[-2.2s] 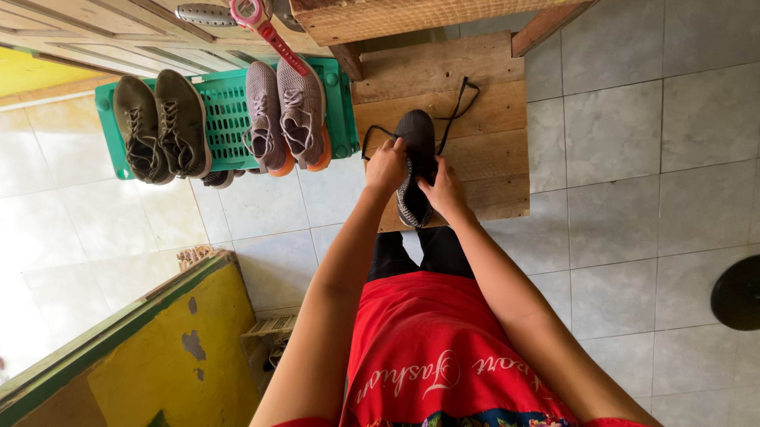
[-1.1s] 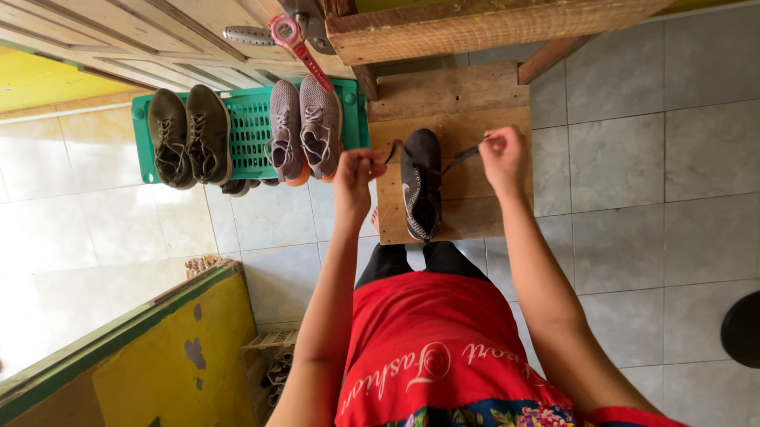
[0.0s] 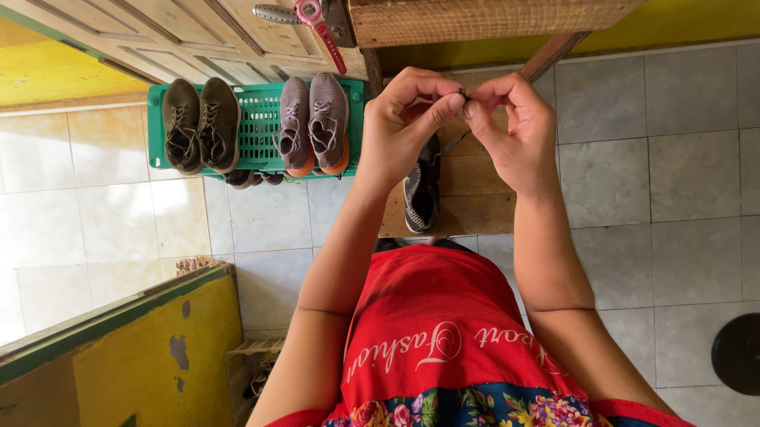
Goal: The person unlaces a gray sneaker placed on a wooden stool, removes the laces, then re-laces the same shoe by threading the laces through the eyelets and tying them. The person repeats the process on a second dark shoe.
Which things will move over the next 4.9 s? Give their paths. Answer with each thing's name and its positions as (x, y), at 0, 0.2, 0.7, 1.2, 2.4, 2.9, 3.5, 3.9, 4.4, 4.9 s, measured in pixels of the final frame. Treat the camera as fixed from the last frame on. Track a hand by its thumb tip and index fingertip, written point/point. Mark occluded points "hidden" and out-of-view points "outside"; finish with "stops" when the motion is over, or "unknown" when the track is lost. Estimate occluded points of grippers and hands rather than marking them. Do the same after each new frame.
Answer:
black shoelace: (452, 142) (451, 144) (475, 128) (503, 136) (484, 81) (436, 135) (436, 146) (438, 154) (441, 152) (445, 193)
left hand: (456, 102)/(455, 89) (462, 104)/(459, 94) (409, 157)/(412, 148) (413, 165)/(410, 162) (476, 108)/(477, 92) (409, 164)/(404, 167) (423, 199)/(413, 196) (422, 193)/(421, 193) (433, 193)/(430, 195) (425, 202)/(415, 181)
right hand: (466, 107)/(475, 100) (457, 107)/(469, 104) (519, 121)/(522, 120) (565, 125)/(567, 135) (490, 79)/(497, 84) (473, 162)/(486, 156) (439, 183)/(447, 184) (436, 197)/(438, 198) (442, 198)/(439, 199) (473, 196)/(474, 194)

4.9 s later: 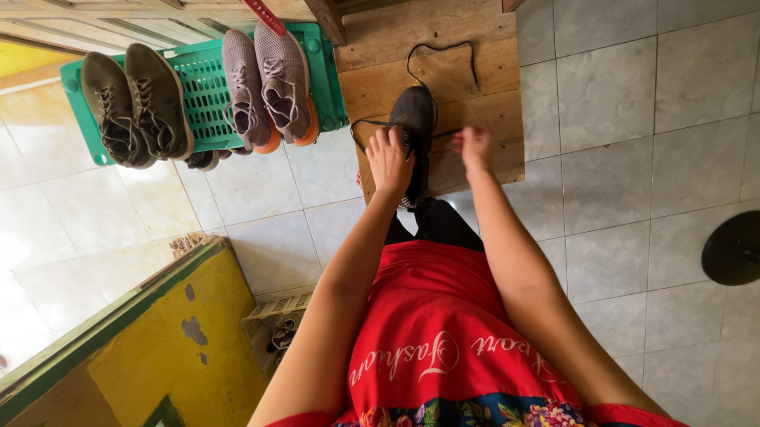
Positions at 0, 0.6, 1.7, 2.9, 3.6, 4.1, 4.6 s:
dark gray sneaker: (417, 142) (414, 145) (412, 146) (409, 129) (408, 119) (407, 141) (412, 147)
black shoelace: (435, 133) (437, 138) (434, 146) (436, 93) (446, 144) (443, 130) (443, 124)
left hand: (413, 152)/(398, 130) (406, 157)/(393, 148) (406, 152)/(393, 143) (432, 144)/(426, 131) (435, 114)/(447, 114) (437, 154)/(436, 151) (412, 154)/(399, 144)
right hand: (466, 133)/(467, 130) (457, 140)/(457, 138) (442, 151)/(445, 150) (426, 114)/(427, 122) (452, 105)/(450, 108) (429, 140)/(427, 138) (426, 144)/(426, 143)

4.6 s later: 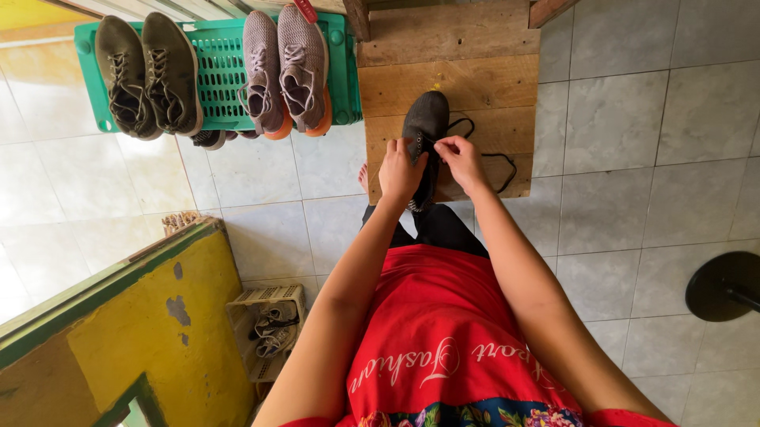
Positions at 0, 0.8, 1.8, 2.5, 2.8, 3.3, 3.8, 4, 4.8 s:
black shoelace: (457, 128) (466, 143) (488, 159) (483, 156) (419, 140) (483, 156) (447, 143) (483, 158) (486, 156)
left hand: (424, 153)/(413, 142) (417, 145)/(414, 139) (419, 136)/(412, 132) (416, 138)/(414, 134) (394, 149)/(388, 139) (405, 144)/(400, 142) (398, 140)/(393, 133) (407, 140)/(408, 133) (436, 156)/(432, 151)
right hand: (438, 145)/(438, 145) (426, 143)/(429, 143) (435, 163)/(453, 153) (435, 163)/(452, 154) (434, 162)/(449, 152) (438, 155)/(449, 143) (452, 146)/(458, 139) (439, 153)/(449, 145) (441, 153)/(440, 148)

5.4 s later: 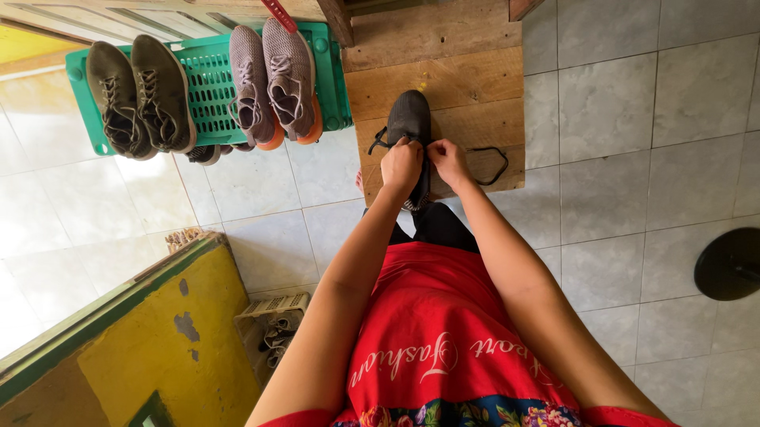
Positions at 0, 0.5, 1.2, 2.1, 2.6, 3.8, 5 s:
black shoelace: (471, 152) (426, 145) (479, 150) (461, 164) (477, 152) (459, 136) (432, 129)
left hand: (422, 150)/(420, 150) (410, 166)/(394, 157) (408, 164)/(393, 155) (408, 164)/(394, 153) (407, 164)/(395, 144) (426, 136)/(425, 137) (407, 133)/(419, 131)
right hand: (430, 148)/(429, 150) (438, 150)/(441, 141) (432, 152)/(434, 148) (478, 173)/(482, 162) (433, 156)/(437, 152) (494, 98)/(493, 97) (443, 132)/(441, 136)

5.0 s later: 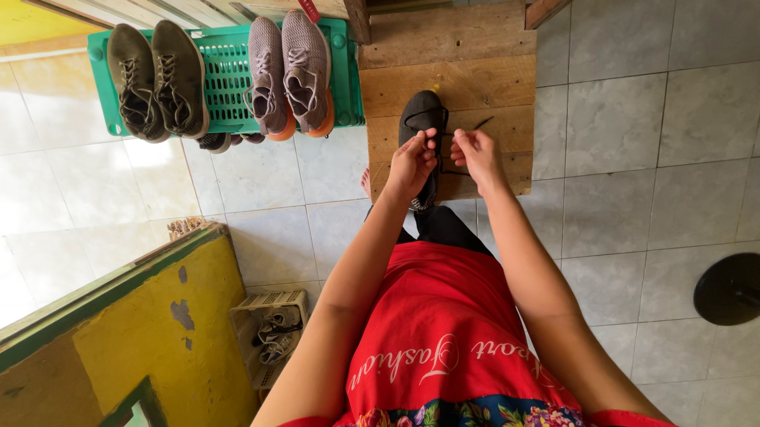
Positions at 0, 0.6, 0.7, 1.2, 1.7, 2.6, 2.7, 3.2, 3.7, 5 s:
dark gray sneaker: (425, 136) (425, 136) (425, 136) (425, 151) (422, 149) (424, 151) (424, 152) (421, 152) (421, 153) (418, 143)
black shoelace: (444, 130) (444, 133) (466, 144) (470, 139) (470, 145) (473, 147) (472, 147) (418, 147) (407, 149) (466, 153)
left hand: (420, 133)/(432, 132) (437, 142)/(447, 146) (438, 147)/(443, 149) (417, 155)/(414, 149) (414, 151)/(412, 148) (413, 147)/(409, 137) (415, 151)/(411, 147) (386, 134)/(381, 117) (384, 146)/(378, 147) (424, 159)/(423, 160)
right hand: (455, 134)/(453, 139) (462, 131)/(454, 129) (491, 118)/(487, 114) (435, 151)/(437, 152) (423, 150)/(427, 152) (428, 162)/(448, 151) (427, 165)/(447, 153) (429, 164)/(442, 155) (442, 164)/(447, 164) (432, 165)/(432, 162)

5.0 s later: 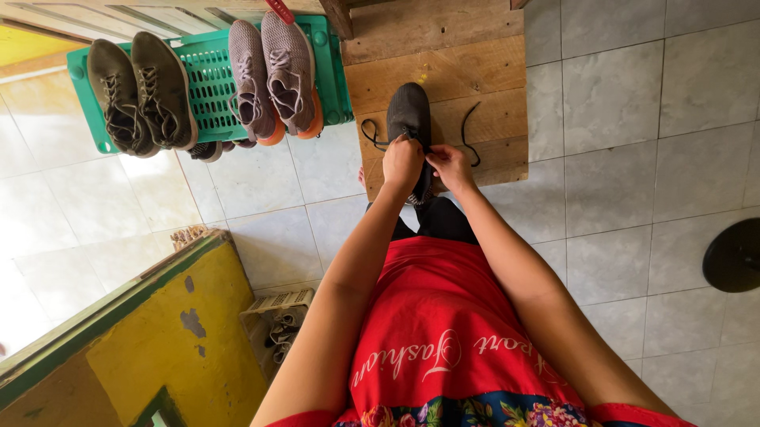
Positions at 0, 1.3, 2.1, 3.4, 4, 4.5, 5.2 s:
black shoelace: (462, 140) (443, 147) (467, 157) (455, 159) (454, 161) (438, 151) (471, 177)
left hand: (419, 150)/(419, 151) (416, 161)/(402, 157) (416, 160)/(402, 157) (411, 160)/(401, 156) (411, 163)/(401, 156) (409, 157)/(407, 146) (408, 155)/(406, 145)
right hand: (428, 155)/(428, 151) (457, 143)/(460, 143) (484, 168)/(483, 169) (464, 118)/(479, 118) (463, 111)/(478, 112) (436, 141)/(435, 139) (418, 149)/(423, 151)

